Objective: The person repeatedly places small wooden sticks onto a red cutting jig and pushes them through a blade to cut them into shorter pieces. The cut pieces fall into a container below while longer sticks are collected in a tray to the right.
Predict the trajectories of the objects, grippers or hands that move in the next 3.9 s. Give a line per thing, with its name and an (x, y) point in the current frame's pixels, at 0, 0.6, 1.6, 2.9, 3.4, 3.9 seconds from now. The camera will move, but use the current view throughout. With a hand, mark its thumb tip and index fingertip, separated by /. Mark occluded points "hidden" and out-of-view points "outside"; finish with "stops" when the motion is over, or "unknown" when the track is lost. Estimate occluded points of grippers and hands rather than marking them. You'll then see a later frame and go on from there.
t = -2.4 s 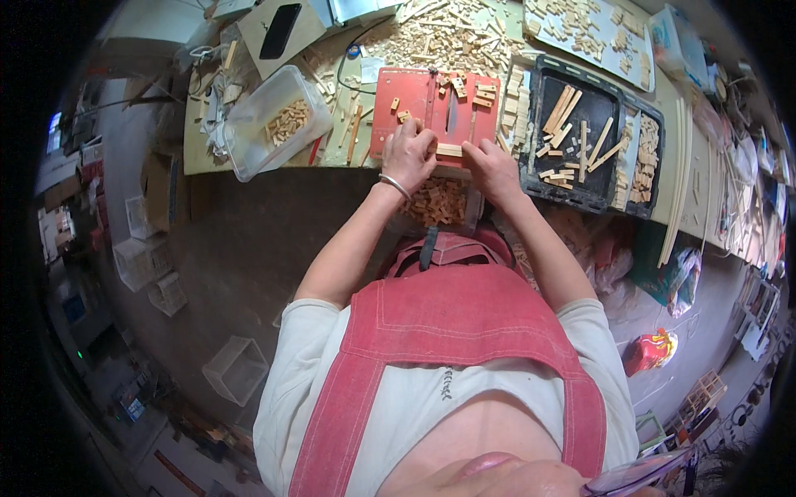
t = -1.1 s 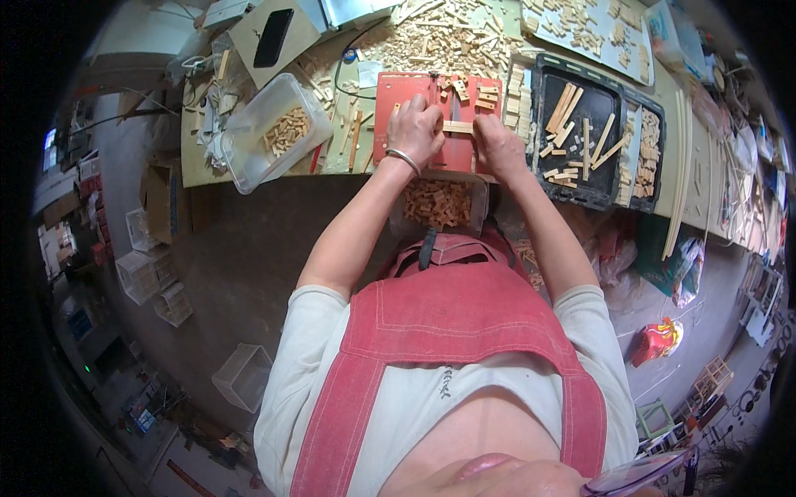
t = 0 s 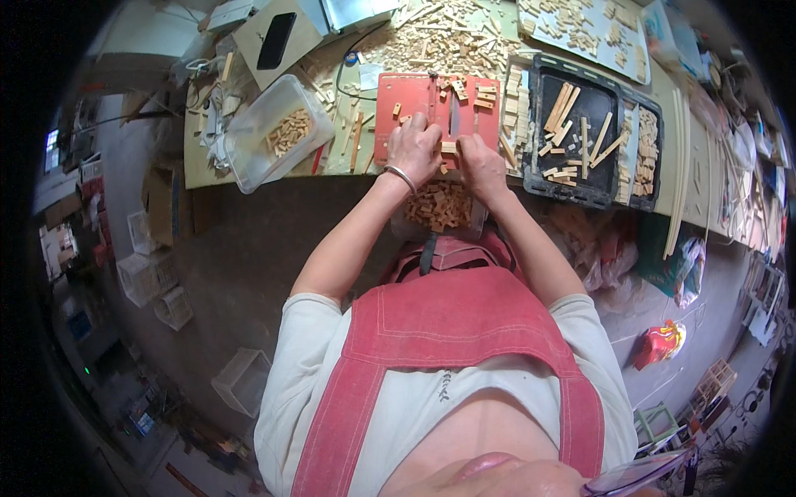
bunch of short wooden sticks: (449, 147) (450, 129) (442, 142) (444, 128) (443, 117) (441, 181)
left hand: (435, 145)/(433, 140) (435, 130)/(433, 123) (435, 152)/(432, 145) (433, 124)/(431, 124) (433, 114)/(432, 113) (430, 178)/(432, 170)
right hand: (461, 154)/(462, 147) (460, 134)/(463, 129) (449, 158)/(448, 150) (503, 178)/(508, 167) (521, 187)/(525, 180) (500, 154)/(505, 156)

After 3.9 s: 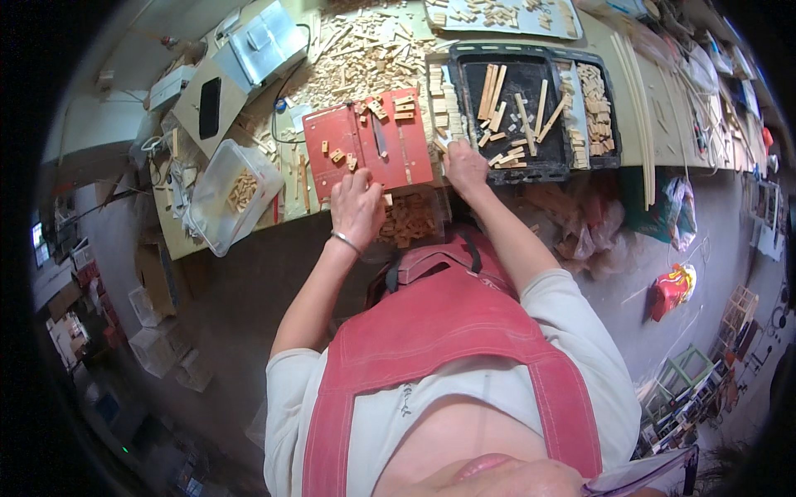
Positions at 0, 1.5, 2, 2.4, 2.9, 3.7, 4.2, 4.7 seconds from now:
bunch of short wooden sticks: (387, 200) (488, 157) (483, 166) (489, 166) (497, 164) (384, 187) (393, 184) (394, 184)
left hand: (376, 200)/(375, 193) (485, 162)/(480, 159) (482, 171)/(484, 169) (491, 173)/(487, 167) (498, 172)/(494, 164) (380, 196)/(377, 189) (382, 189)/(382, 186) (382, 192)/(384, 186)
right hand: (445, 155)/(451, 155) (517, 162)/(519, 157) (516, 167)/(517, 165) (510, 168)/(511, 168) (506, 172)/(502, 168) (499, 142)/(498, 137) (500, 138)/(501, 135) (507, 129)/(509, 124)

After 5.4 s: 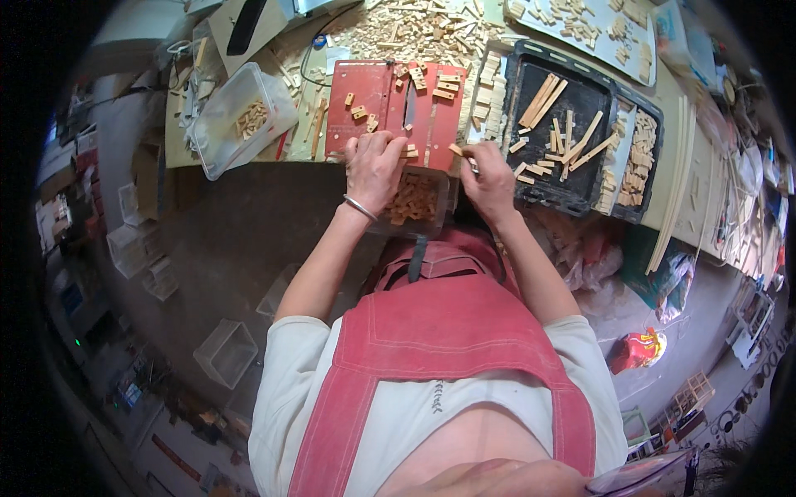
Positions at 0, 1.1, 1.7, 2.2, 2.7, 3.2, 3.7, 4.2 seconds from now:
bunch of short wooden sticks: (410, 150) (408, 150) (398, 150) (487, 195) hidden hidden hidden hidden
short wooden stick: (461, 153) (408, 147) hidden hidden hidden hidden hidden hidden
bundle of long wooden slats: (542, 102) (542, 102) (542, 102) (542, 102) (542, 102) (543, 100) (570, 155) (542, 168)
left hand: (402, 155)/(403, 146) (397, 159)/(397, 136) (389, 156)/(389, 139) (475, 197)/(478, 189) (520, 138)/(516, 122) (524, 123)/(514, 111) (548, 175)/(540, 166) (535, 177)/(535, 187)
right hand: (463, 161)/(464, 152) (421, 156)/(423, 148) (410, 161)/(413, 154) (554, 188)/(553, 183) (579, 162)/(579, 158) (576, 170)/(575, 166) (559, 144)/(553, 153) (568, 164)/(567, 168)

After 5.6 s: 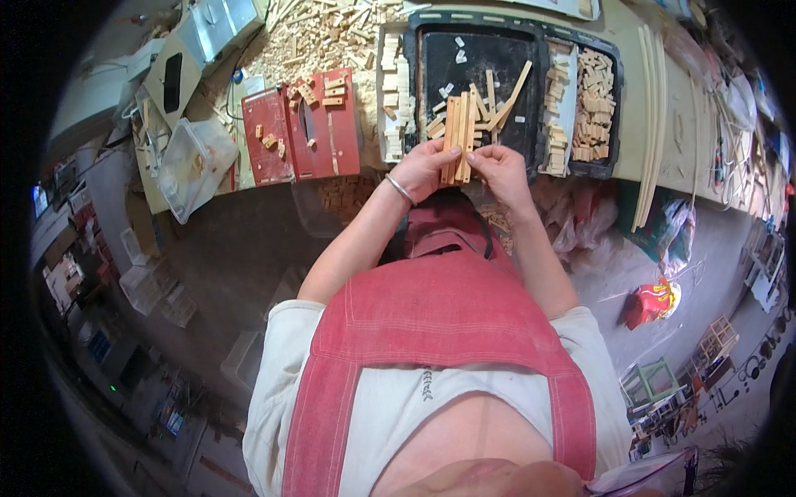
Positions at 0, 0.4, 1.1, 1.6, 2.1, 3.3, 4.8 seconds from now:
bundle of long wooden slats: (456, 137) (448, 139) (441, 142) (441, 144) (440, 144) (441, 158) (431, 152)
long pale wooden slat: (470, 137) (465, 139) (469, 141) (465, 145) (464, 146) (517, 89) (484, 129)
long brown wooden slat: hidden hidden hidden (451, 142) (452, 142) (468, 130) (468, 130)
left hand: (457, 148)/(467, 147) (453, 147)/(464, 145) (444, 147)/(461, 147) (449, 148)/(460, 148) (449, 146)/(458, 147) (444, 163)/(454, 167) (441, 157)/(453, 156)
right hand: (466, 153)/(469, 160) (461, 156)/(465, 164) (462, 160)/(467, 169) (456, 166)/(462, 174) (456, 166)/(461, 174) (509, 96)/(517, 111) (487, 154)/(486, 158)

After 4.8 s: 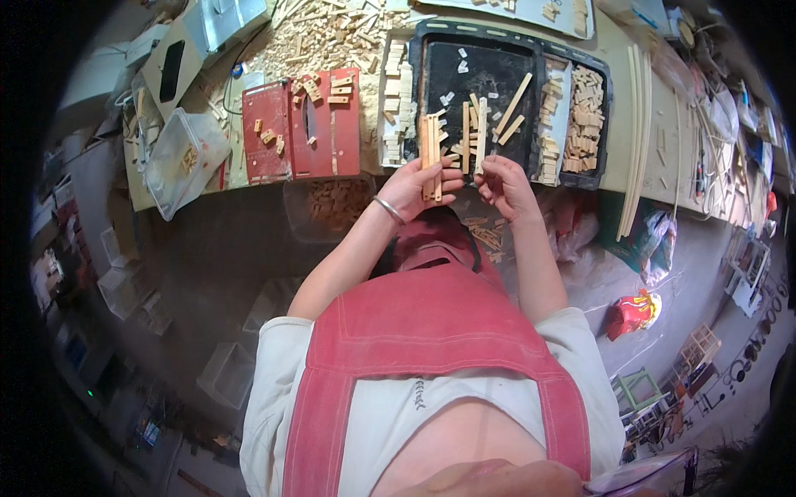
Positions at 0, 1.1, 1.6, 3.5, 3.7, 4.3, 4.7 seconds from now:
bundle of long wooden slats: (430, 157) (423, 155) (426, 156) (347, 161) (348, 166) (368, 196) (364, 190)
long pale wooden slat: (481, 137) (431, 155) (435, 156) hidden hidden hidden hidden
long brown wooden slat: (465, 137) (465, 137) (468, 138) (404, 197) (403, 221) (373, 205) (369, 203)
left hand: (438, 162)/(449, 162) (430, 162)/(439, 159) (432, 163)/(441, 161) (352, 174)/(367, 167) (350, 181)/(366, 176) (365, 214)/(379, 209) (362, 219)/(371, 209)
right hand: (483, 161)/(481, 165) (475, 162)/(478, 164) (469, 158)/(475, 156) (427, 209)/(427, 207) (433, 209)/(432, 206) (389, 186)/(398, 183) (380, 185)/(388, 178)

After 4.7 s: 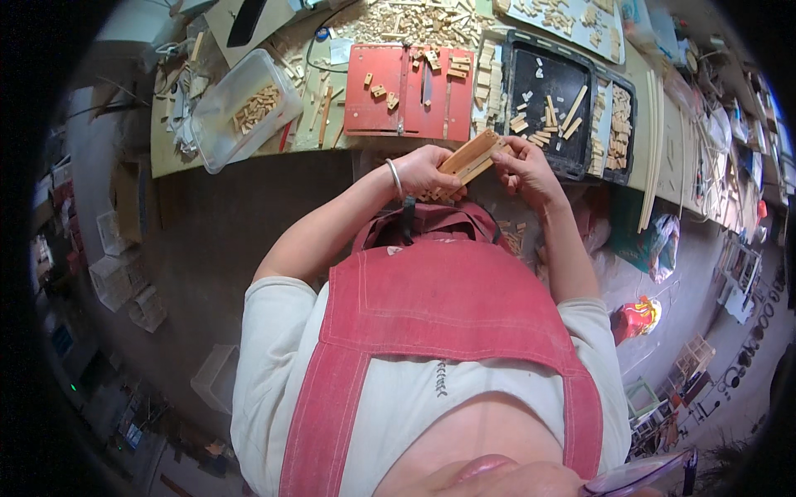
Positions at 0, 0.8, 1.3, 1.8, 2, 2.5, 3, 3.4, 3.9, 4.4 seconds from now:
bundle of long wooden slats: (468, 159) (447, 164) (438, 133) (435, 126) (436, 123) (443, 123) (441, 124) (446, 127) (441, 126) (437, 121)
long brown wooden slat: (479, 168) hidden hidden hidden hidden (443, 111) (441, 111) (479, 106) (442, 111) (437, 111)
left hand: (462, 185)/(465, 179) (438, 165)/(433, 155) (417, 154)/(422, 123) (412, 154)/(419, 120) (409, 148)/(418, 116) (407, 147)/(417, 116) (406, 149)/(417, 117) (406, 149)/(417, 117) (405, 148)/(417, 117) (416, 158)/(422, 123)
right hand: (492, 152)/(491, 150) (468, 158)/(470, 156) (459, 128)/(459, 124) (459, 130)/(452, 114) (459, 127)/(451, 110) (459, 125)/(462, 115) (463, 118)/(463, 114) (492, 123)/(495, 121) (462, 119)/(461, 114) (454, 132)/(451, 110)

